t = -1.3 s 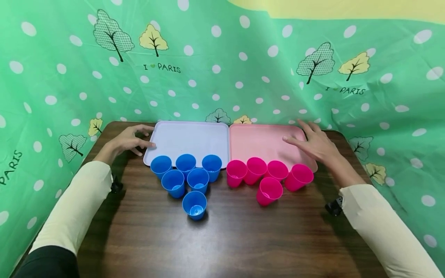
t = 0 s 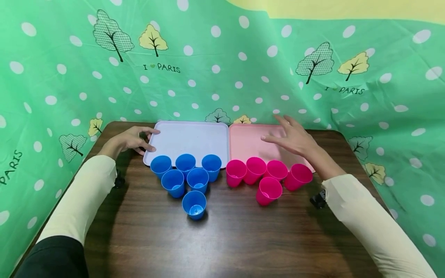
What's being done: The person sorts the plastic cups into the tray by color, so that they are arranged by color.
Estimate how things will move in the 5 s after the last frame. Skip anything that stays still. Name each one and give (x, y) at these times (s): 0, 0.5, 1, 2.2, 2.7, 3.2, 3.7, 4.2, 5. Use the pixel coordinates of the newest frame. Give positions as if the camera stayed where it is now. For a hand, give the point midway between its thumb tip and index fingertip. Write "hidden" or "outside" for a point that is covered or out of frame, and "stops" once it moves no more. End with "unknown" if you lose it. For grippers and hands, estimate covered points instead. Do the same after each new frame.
blue plastic cup: (211, 167) (211, 167) (211, 167) (211, 167) (211, 166) (213, 160) (217, 145) (216, 138) (210, 130)

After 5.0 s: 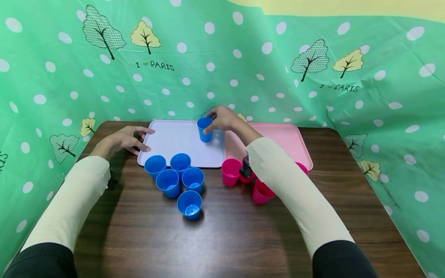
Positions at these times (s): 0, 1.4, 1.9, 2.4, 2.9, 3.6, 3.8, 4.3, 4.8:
blue plastic cup: (205, 129) (195, 121) stops
right hand: (212, 124) (203, 117) (204, 117) (205, 118) (207, 112) (199, 113) (188, 120) (161, 145) (153, 161)

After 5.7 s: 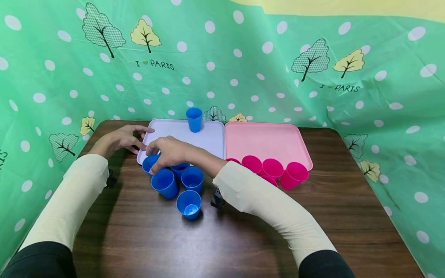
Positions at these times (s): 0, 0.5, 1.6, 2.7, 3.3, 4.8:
blue plastic cup: (152, 164) (151, 163) (172, 139) (208, 132) (209, 125) (210, 121)
right hand: (153, 163) (152, 162) (174, 131) (212, 125) (215, 118) (219, 113)

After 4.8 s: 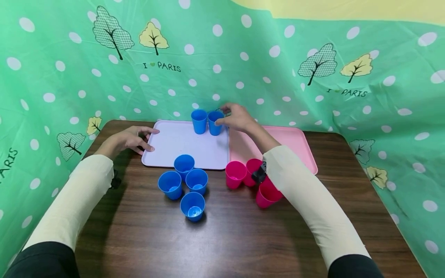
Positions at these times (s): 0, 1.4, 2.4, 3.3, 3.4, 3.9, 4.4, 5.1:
blue plastic cup: (184, 164) (184, 164) (184, 164) (197, 146) (198, 145) (199, 137) (198, 134) (198, 133)
right hand: (225, 116) (185, 161) (185, 163) (198, 140) (200, 138) (206, 131) (206, 128) (211, 129)

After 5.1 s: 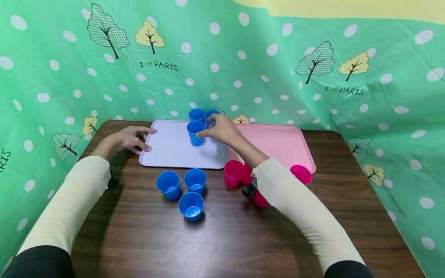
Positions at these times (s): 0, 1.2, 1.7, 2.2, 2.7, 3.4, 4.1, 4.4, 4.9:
blue plastic cup: (191, 206) (191, 206) (191, 206) (191, 206) (191, 206) (191, 207) (193, 201) (194, 190) (200, 168)
right hand: (209, 128) (196, 157) (197, 177) (198, 200) (198, 207) (198, 208) (200, 200) (201, 189) (208, 165)

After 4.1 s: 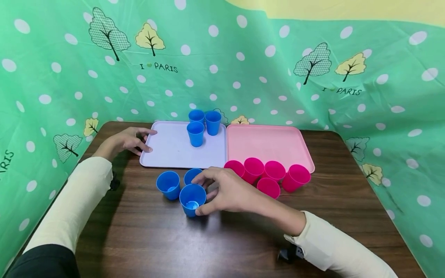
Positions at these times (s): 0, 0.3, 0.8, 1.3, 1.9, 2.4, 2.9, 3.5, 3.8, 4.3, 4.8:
blue plastic cup: (193, 200) (194, 190) (199, 167) (210, 143) (216, 136) (215, 135) stops
right hand: (200, 199) (201, 188) (207, 164) (219, 138) (224, 132) (224, 131) (222, 129) (223, 126) (220, 133) (210, 149) (199, 167)

